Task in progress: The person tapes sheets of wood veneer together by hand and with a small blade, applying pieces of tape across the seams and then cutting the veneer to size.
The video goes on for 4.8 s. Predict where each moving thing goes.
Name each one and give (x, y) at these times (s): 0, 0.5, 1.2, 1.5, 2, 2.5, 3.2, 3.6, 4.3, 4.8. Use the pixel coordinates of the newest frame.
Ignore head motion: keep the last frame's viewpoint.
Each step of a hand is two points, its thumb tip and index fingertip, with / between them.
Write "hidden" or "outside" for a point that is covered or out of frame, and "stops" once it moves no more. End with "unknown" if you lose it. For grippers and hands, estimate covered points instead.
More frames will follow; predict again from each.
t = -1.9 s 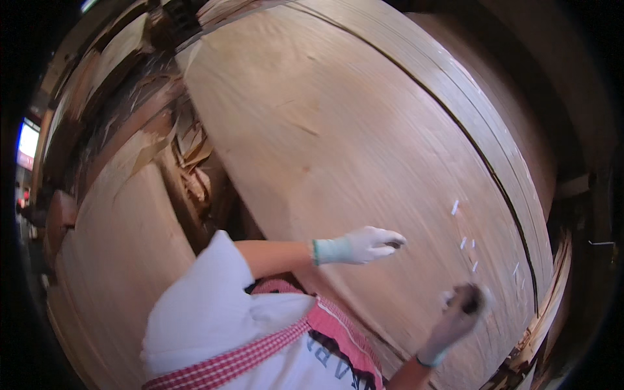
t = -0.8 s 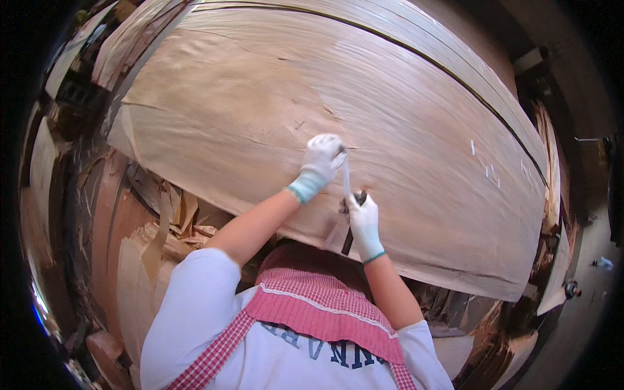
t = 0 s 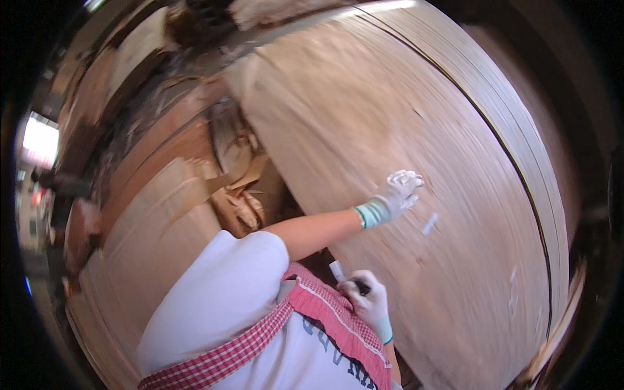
small dark blade: (359, 288) (300, 239) (243, 205) (228, 200) (226, 194) (222, 186) (227, 186) (232, 186) (186, 109) (171, 49)
white tape strip: (337, 272) (279, 230) (229, 195) (217, 193) (215, 191) (212, 190) (216, 191) (221, 191) (178, 111) (153, 52)
thin veneer strip: (244, 78) (237, 107) (170, 207) (149, 181) (149, 181) (149, 181) (149, 181) (149, 181) hidden hidden
tan veneer sheet: (146, 253) (146, 253) (141, 274) (144, 277) (141, 282) (145, 275) (145, 275) (140, 266) (92, 282) (210, 278)
left hand: (413, 196)/(418, 181) (257, 137)/(249, 132) (203, 200)/(204, 200) (201, 207)/(201, 204) (169, 255)/(171, 250) (190, 207)/(193, 207) (197, 210)/(199, 202) (194, 216)/(194, 211) (134, 285)/(133, 280) (138, 65)/(148, 50)
right hand: (350, 280)/(352, 280) (287, 236)/(288, 234) (234, 195)/(236, 199) (220, 192)/(223, 194) (218, 189)/(221, 192) (214, 189)/(219, 193) (218, 189)/(224, 193) (223, 188)/(229, 192) (182, 118)/(181, 115) (161, 59)/(161, 49)

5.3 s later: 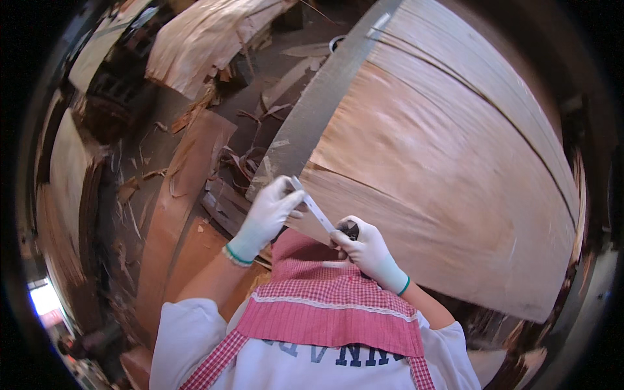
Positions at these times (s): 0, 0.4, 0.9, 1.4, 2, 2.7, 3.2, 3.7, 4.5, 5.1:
small dark blade: (349, 232) (344, 222) (385, 214) (440, 232) (386, 193) (386, 141) (390, 127) (392, 126) (398, 110) (400, 111)
white tape strip: (315, 209) (335, 201) (373, 202) (432, 219) (372, 183) (382, 105) (393, 89) (394, 89) (397, 80) (390, 98)
left hand: (303, 191)/(304, 192) (334, 182)/(332, 177) (335, 177)/(342, 158) (374, 199)/(387, 184) (370, 176)/(369, 174) (382, 86)/(380, 82) (380, 65)/(380, 53) (376, 60)/(372, 63) (386, 80)/(392, 68) (391, 82)/(390, 76)
right hand: (335, 231)/(336, 233) (334, 217)/(334, 223) (375, 210)/(377, 216) (433, 216)/(433, 223) (377, 184)/(381, 184) (384, 118)/(381, 124) (392, 101)/(390, 106) (393, 101)/(390, 105) (404, 85)/(400, 88) (393, 106)/(393, 111)

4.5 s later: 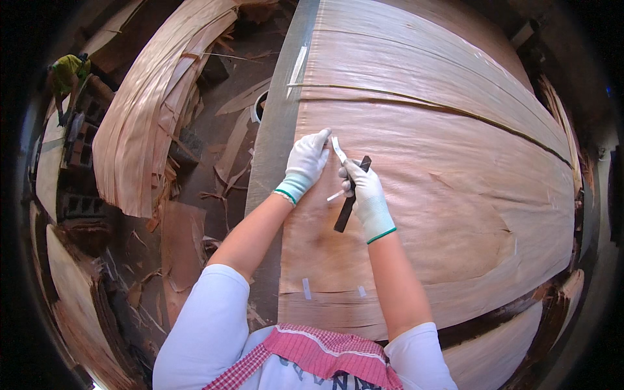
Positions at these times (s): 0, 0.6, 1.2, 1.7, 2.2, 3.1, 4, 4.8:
small dark blade: (351, 197) (354, 184) (435, 224) (477, 226) (496, 207) (506, 206) (490, 202) (507, 198)
white tape strip: (338, 150) (337, 173) (433, 195) (473, 205) (492, 190) (499, 189) (489, 183) (499, 198)
left hand: (326, 150)/(328, 131) (333, 151)/(329, 143) (428, 197)/(438, 180) (469, 208)/(476, 196) (482, 191)/(491, 172) (483, 194)/(493, 173) (482, 193)/(493, 173) (481, 196)/(485, 191)
right hand: (348, 160)/(345, 164) (344, 183)/(346, 186) (433, 190)/(432, 198) (474, 202)/(471, 205) (492, 185)/(492, 186) (502, 186)/(500, 182) (487, 184)/(491, 179) (498, 196)/(502, 200)

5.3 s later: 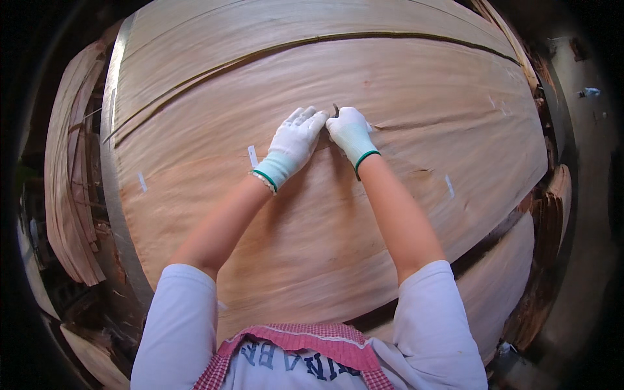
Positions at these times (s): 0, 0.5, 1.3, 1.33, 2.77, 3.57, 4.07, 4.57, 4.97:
small dark blade: (336, 113) (415, 164) (431, 242) (434, 242) (246, 345) (248, 343) (280, 381) outside (256, 378)
large pale veneer sheet: (341, 112) (341, 112) (341, 112) (341, 112) (322, 137) (328, 130) (354, 130) (405, 107) (354, 147)
ragged veneer offcut: hidden hidden hidden hidden hidden hidden (187, 252) (185, 254) (106, 328)
left hand: (315, 132)/(324, 113) (316, 132)/(323, 121) (159, 324)/(152, 318) (162, 325)/(155, 321) (177, 305)/(175, 298) (168, 294)/(173, 293) (171, 294)/(172, 291) (110, 324)/(113, 324) (93, 367)/(89, 361)
right hand: (328, 120)/(334, 123) (394, 149)/(399, 151) (413, 239)/(423, 239) (420, 241)/(427, 238) (246, 343)/(240, 342) (249, 342)/(241, 340) (265, 373)/(259, 372) outside (252, 376)/(246, 377)

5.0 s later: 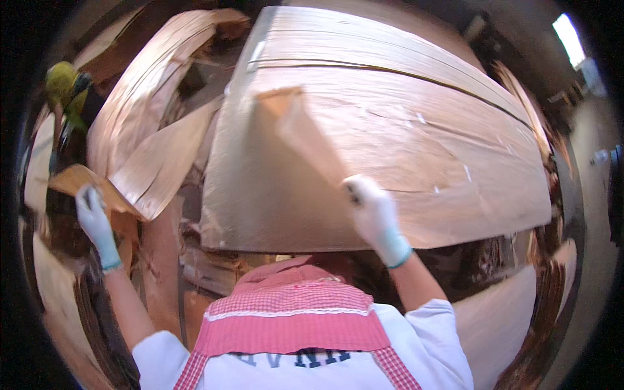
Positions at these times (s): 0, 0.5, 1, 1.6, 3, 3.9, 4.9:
small dark blade: (353, 194) (360, 258) (388, 301) (451, 309) (538, 265) (544, 244) (536, 147)
large pale veneer sheet: (409, 132) (495, 149) stops
ragged veneer offcut: (146, 175) (194, 181) hidden hidden hidden hidden hidden
left hand: (91, 190)/(91, 185) (188, 222)/(191, 212) (323, 166)/(329, 156) (491, 239)/(493, 235) (538, 196)/(537, 194) (551, 194)/(550, 192) (534, 144)/(531, 144)
right hand: (349, 194)/(348, 185) (355, 258)/(354, 256) (384, 300)/(382, 306) (451, 308)/(447, 313) (538, 263)/(535, 266) (543, 243)/(542, 246) (536, 147)/(535, 147)

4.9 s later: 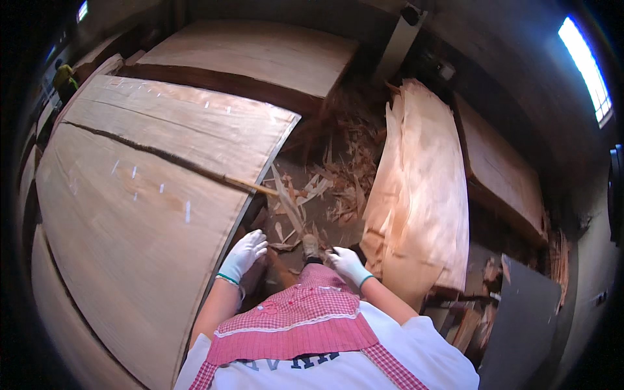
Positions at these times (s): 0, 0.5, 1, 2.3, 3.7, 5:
small dark blade: (331, 252) (330, 199) (302, 192) (260, 221) (219, 222) (316, 38)
large pale veneer sheet: (137, 200) (137, 200) (137, 200) (147, 209) (146, 179) (215, 83)
long bamboo stick: (151, 151) (153, 175) (116, 219) (125, 215) hidden (335, 54)
left hand: (254, 232)/(262, 231) (240, 187)/(249, 189) (231, 274)/(237, 279) (189, 371)/(192, 381) (215, 296)/(221, 303) (251, 150)/(253, 150)
right hand: (328, 253)/(331, 253) (329, 201)/(331, 202) (303, 195)/(302, 195) (261, 228)/(262, 222) (221, 224)/(222, 219) (312, 42)/(313, 46)

